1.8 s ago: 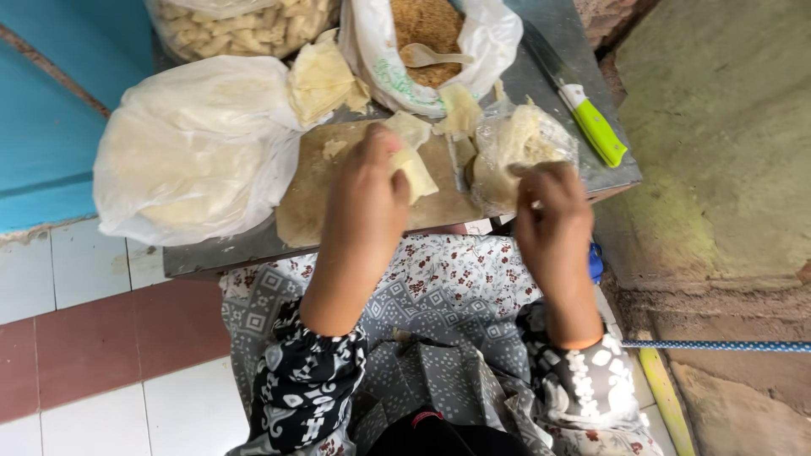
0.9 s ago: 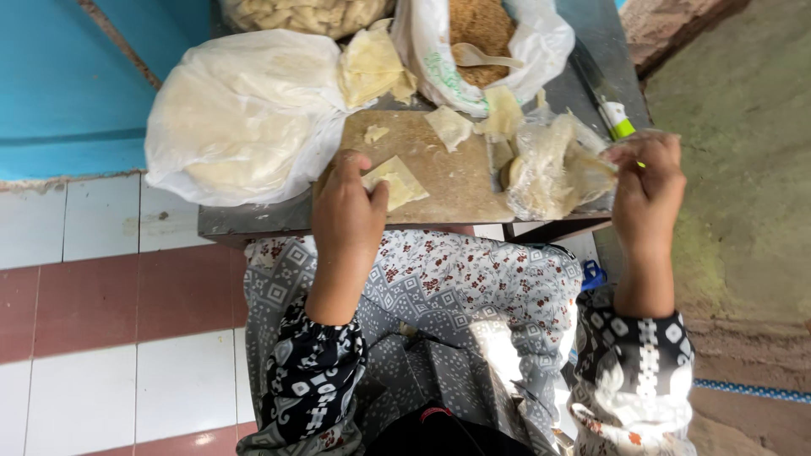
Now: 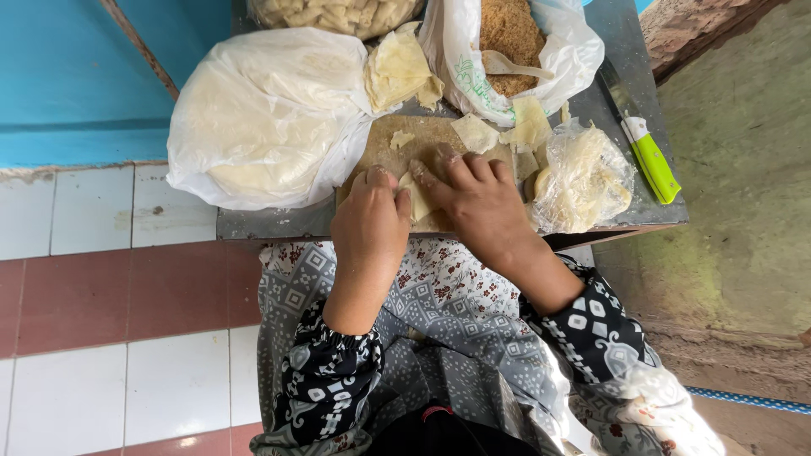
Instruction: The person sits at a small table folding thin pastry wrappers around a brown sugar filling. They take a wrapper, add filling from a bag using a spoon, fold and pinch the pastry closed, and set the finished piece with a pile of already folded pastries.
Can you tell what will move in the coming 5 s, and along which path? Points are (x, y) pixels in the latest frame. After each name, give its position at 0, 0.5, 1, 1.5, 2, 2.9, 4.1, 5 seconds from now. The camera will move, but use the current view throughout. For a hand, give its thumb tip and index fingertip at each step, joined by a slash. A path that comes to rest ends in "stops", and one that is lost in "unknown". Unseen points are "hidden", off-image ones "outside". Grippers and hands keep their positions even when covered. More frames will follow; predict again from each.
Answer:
white plastic spoon: (511, 66) (505, 68) (510, 65) (525, 63) (532, 69) (517, 111) (518, 57) (500, 71)
square pastry wrapper: (416, 196) (445, 181) (436, 189) (432, 192) (432, 191) (433, 192) (437, 188) (435, 186)
left hand: (405, 192)/(391, 190) (439, 180)/(430, 170) (419, 183)/(410, 161) (407, 188)/(395, 163) (409, 192)/(397, 164) (408, 193)/(395, 166) (415, 196)/(420, 178) (423, 193)/(415, 189)
right hand: (455, 202)/(422, 162) (523, 79)/(526, 73) (536, 55)/(522, 48) (565, 55)/(551, 54) (575, 66)/(562, 64) (564, 102)/(548, 103) (528, 79)/(533, 68) (466, 182)/(463, 159)

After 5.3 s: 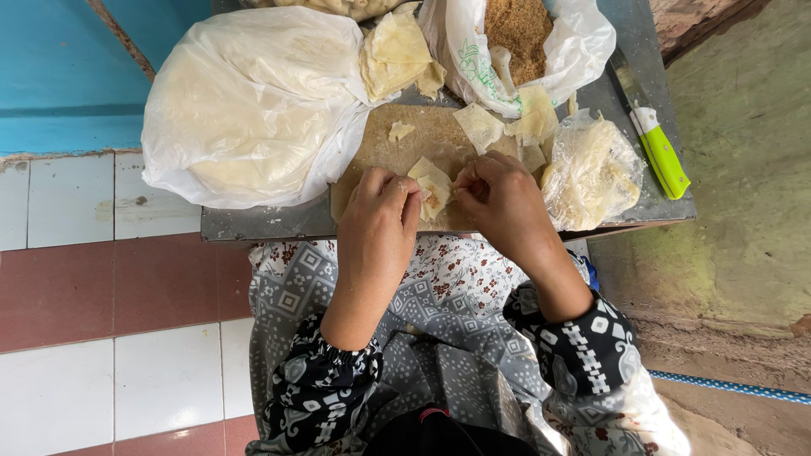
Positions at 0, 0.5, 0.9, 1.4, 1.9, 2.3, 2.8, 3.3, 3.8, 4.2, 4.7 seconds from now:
left hand: (420, 194)/(412, 191) (421, 193)/(414, 181) (423, 195)/(426, 179) (417, 222)/(417, 194) (416, 228)/(414, 201) (416, 191)/(410, 189) (416, 221)/(415, 198) (418, 192)/(412, 185) (421, 193)/(414, 187) (408, 174)/(403, 169) (419, 191)/(416, 185)
right hand: (461, 192)/(467, 183) (450, 184)/(454, 164) (441, 194)/(447, 181) (437, 215)/(435, 194) (437, 217)/(439, 203) (450, 185)/(447, 173) (444, 213)/(439, 192) (441, 207)/(434, 187) (444, 190)/(446, 182) (439, 207)/(434, 187) (433, 200)/(437, 171)

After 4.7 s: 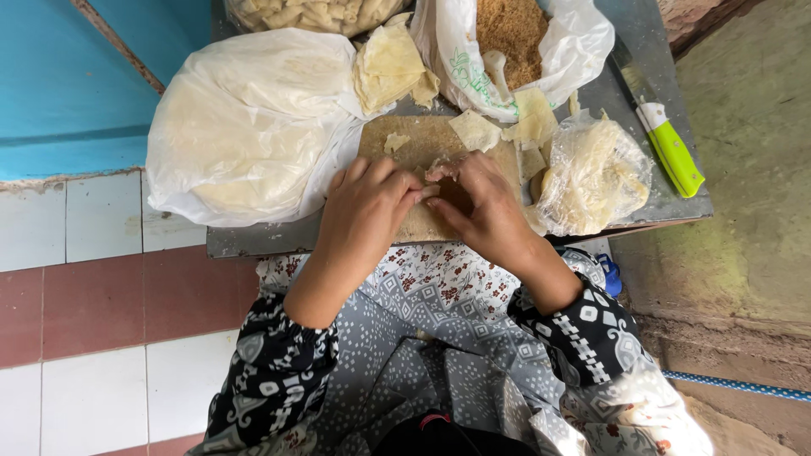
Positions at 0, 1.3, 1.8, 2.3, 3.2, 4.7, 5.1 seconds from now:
square pastry wrapper: (430, 191) (407, 177) hidden hidden hidden hidden hidden
pale triangular pastry wrapper: (475, 130) (475, 130) (475, 130) (475, 130) (447, 200) (438, 204) (438, 204)
torn pastry wrapper strip: hidden hidden hidden hidden hidden (528, 149) (466, 160)
yellowish pastry wrapper piece: (533, 118) (533, 118) (533, 118) (533, 118) (533, 118) (531, 149) (533, 137)
left hand: (417, 196)/(414, 190) (260, 96)/(164, 79) (256, 108)/(153, 92) (325, 147)/(308, 156) (436, 197)/(437, 170) (515, 168)/(506, 145) (447, 153)/(452, 144)
right hand: (432, 204)/(434, 175) (420, 182)/(411, 121) unknown

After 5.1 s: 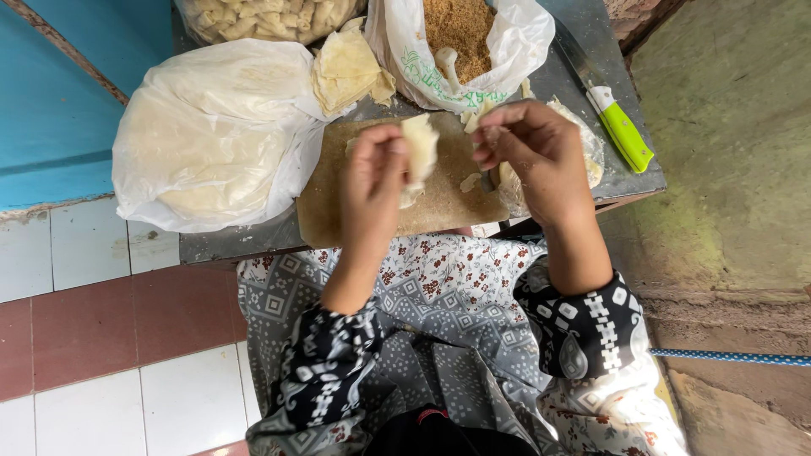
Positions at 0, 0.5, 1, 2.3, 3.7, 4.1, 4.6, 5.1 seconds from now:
torn pastry wrapper strip: (419, 147) (345, 157) (330, 171) stops
yellowish pastry wrapper piece: (482, 120) (481, 123) (452, 169) hidden hidden hidden hidden hidden
left hand: (400, 141)/(406, 133) (347, 167)/(335, 137) (435, 183)/(434, 163) (377, 199)/(379, 179) (383, 213)/(380, 194) (391, 216)/(384, 196) (395, 222)/(385, 199) (389, 226)/(383, 199)
right hand: (493, 133)/(488, 124) (492, 148)/(487, 147) (471, 169)/(456, 156) (486, 184)/(487, 175) (604, 196)/(567, 186) (578, 176)/(553, 177) (432, 204)/(394, 169) (432, 204)/(396, 159)

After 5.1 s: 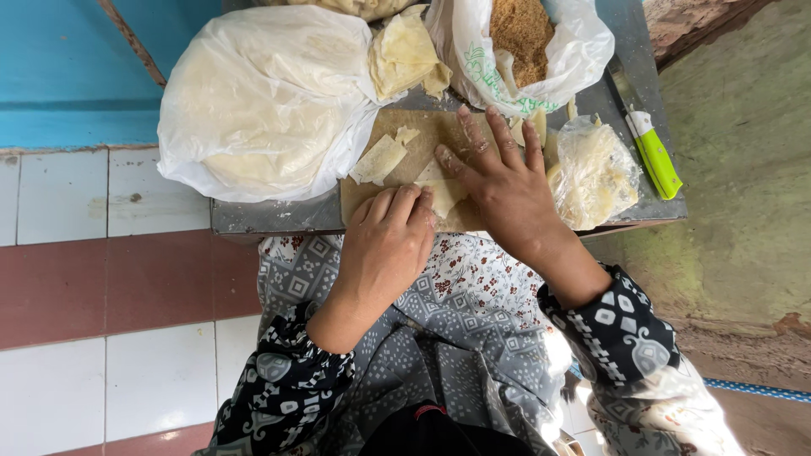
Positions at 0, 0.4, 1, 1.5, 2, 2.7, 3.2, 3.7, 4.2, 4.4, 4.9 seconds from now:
white plastic spoon: (506, 70) (506, 70) (516, 47) (536, 40) (527, 49) (539, 93) (470, 175) (472, 174) (468, 175) (483, 165) (522, 37)
left hand: (431, 220)/(426, 192) (428, 195)/(422, 192) (417, 189)/(413, 190) (411, 190)/(395, 183) (421, 188)/(408, 166) (416, 186)/(407, 186) (415, 183)/(408, 165) (422, 182)/(411, 158) (422, 179)/(415, 156) (432, 177)/(422, 152) (438, 186)/(428, 178)
right hand: (466, 204)/(439, 153) (496, 174)/(465, 151) (514, 94)/(495, 85) (541, 39)/(536, 31) (557, 25)/(552, 34) (598, 87)/(588, 88) (513, 175)/(505, 170) (511, 186)/(506, 171) (515, 188)/(509, 174) (541, 158)/(531, 154) (570, 35)/(579, 30)

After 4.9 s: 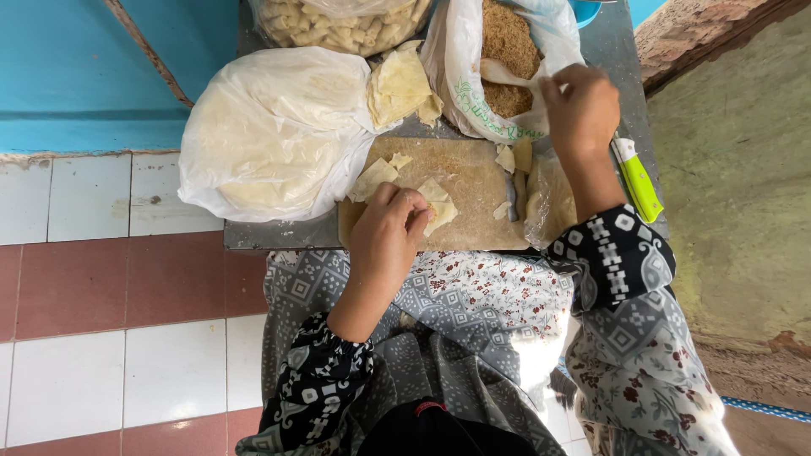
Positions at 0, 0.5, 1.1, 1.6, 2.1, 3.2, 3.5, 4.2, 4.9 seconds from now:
left hand: (429, 212)/(420, 205) (423, 216)/(420, 210) (423, 216)/(418, 206) (414, 237)/(415, 218) (423, 208)/(413, 205) (420, 194)/(415, 193) (410, 223)/(418, 206) (418, 216)/(424, 178) (423, 218)/(432, 170)
right hand: (556, 72)/(564, 68) (450, 213)/(463, 213) (444, 216)/(450, 196) (453, 241)/(438, 219) (443, 217)/(447, 213) (440, 205)/(451, 200) (450, 209)/(452, 198) (439, 220)/(437, 190) (439, 223)/(443, 189)

